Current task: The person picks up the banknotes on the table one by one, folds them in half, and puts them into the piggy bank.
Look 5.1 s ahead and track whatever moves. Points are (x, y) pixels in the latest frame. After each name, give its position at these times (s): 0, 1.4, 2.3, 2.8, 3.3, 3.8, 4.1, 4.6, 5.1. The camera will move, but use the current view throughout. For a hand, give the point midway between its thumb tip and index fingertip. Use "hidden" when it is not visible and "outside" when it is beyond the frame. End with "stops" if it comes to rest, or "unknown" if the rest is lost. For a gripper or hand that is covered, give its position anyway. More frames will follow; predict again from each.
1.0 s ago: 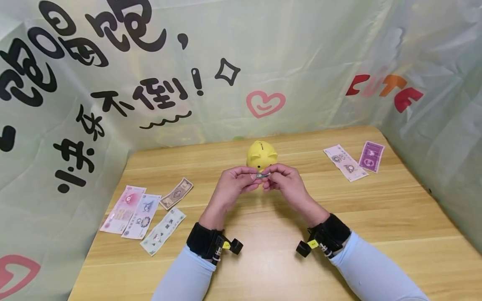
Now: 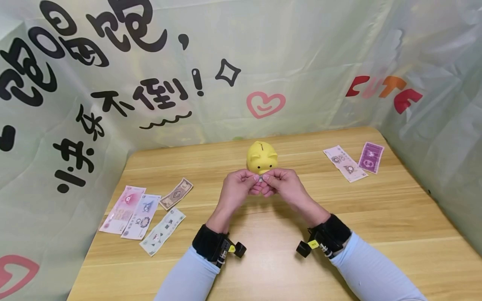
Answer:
folded blue-grey banknote: (261, 177) (270, 144) (264, 136) (263, 139) hidden hidden hidden hidden hidden
left hand: (264, 179) (259, 152) (267, 150) stops
right hand: (266, 179) (276, 139) (266, 134) (264, 138) (266, 145) (268, 146) (268, 148) (267, 148) (293, 147)

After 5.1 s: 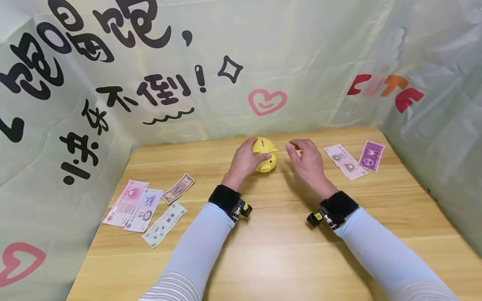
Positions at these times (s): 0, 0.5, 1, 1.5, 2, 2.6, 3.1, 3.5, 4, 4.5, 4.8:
pale pink banknote: (346, 161) (346, 161) (336, 165) (299, 175) (294, 178) (297, 182) (278, 166) (256, 161) (264, 168) (265, 175) (266, 175)
left hand: (267, 146) (260, 148) (256, 175) (263, 185) (264, 188) (265, 184) (273, 171) (256, 163) (262, 167) (258, 166) (258, 162)
right hand: (294, 145) (323, 163) (314, 175) (286, 185) (301, 178) (303, 177) (287, 163) (265, 175) (274, 168) stops

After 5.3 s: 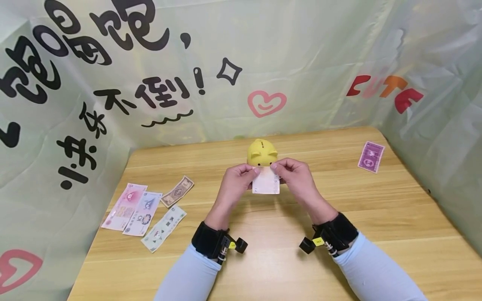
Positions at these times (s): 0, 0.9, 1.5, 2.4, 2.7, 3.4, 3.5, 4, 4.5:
pale pink banknote: (266, 180) (259, 173) (254, 172) (263, 164) (263, 167) (264, 173) (263, 174) (258, 172) (261, 169)
left hand: (265, 171) (256, 165) (250, 162) (260, 169) (257, 166) (259, 170) (260, 169) (255, 169) (260, 172)
right hand: (276, 167) (270, 173) (267, 177) (277, 167) (276, 166) (275, 165) (273, 168) (268, 176) (272, 173)

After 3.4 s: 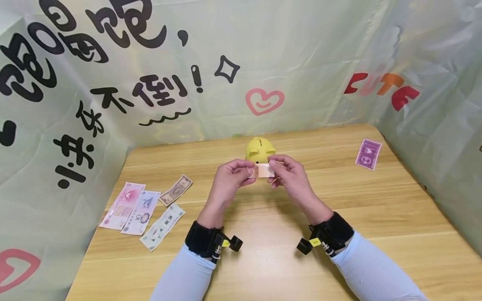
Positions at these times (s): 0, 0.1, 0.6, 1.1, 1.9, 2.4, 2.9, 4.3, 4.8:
pale pink banknote: (262, 171) (261, 171) (257, 170) (259, 167) (261, 170) (261, 172) (262, 170) (264, 126) hidden
left hand: (258, 168) (258, 167) (253, 167) (259, 170) (260, 169) (265, 173) (261, 171) (268, 148) (265, 146)
right hand: (273, 163) (272, 166) (266, 174) (270, 171) (273, 166) (267, 174) (270, 169) (266, 125) (264, 140)

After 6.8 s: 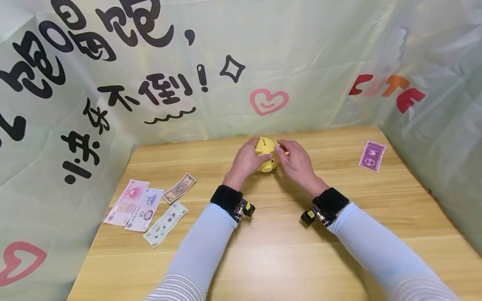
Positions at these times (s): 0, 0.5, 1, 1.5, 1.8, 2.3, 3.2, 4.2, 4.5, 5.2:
purple banknote: (373, 156) (373, 156) (372, 156) (335, 156) (312, 161) (302, 163) (302, 152) (262, 176) (256, 177) (261, 171)
left hand: (269, 146) (250, 165) (248, 178) (249, 179) (249, 179) (249, 180) (254, 172) (257, 169) (249, 162) (259, 163)
right hand: (281, 145) (321, 151) (342, 161) (314, 173) (296, 182) (307, 162) (309, 150) (266, 176) (263, 183) (269, 175)

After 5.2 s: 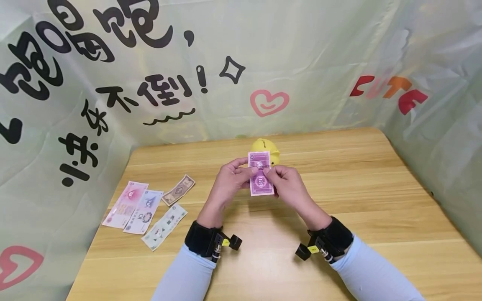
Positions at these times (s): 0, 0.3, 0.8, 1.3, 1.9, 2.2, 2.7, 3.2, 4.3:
right hand: (269, 177) (270, 172) (273, 169) (272, 166) (266, 176) (265, 177) (271, 166) (273, 169) (265, 175)

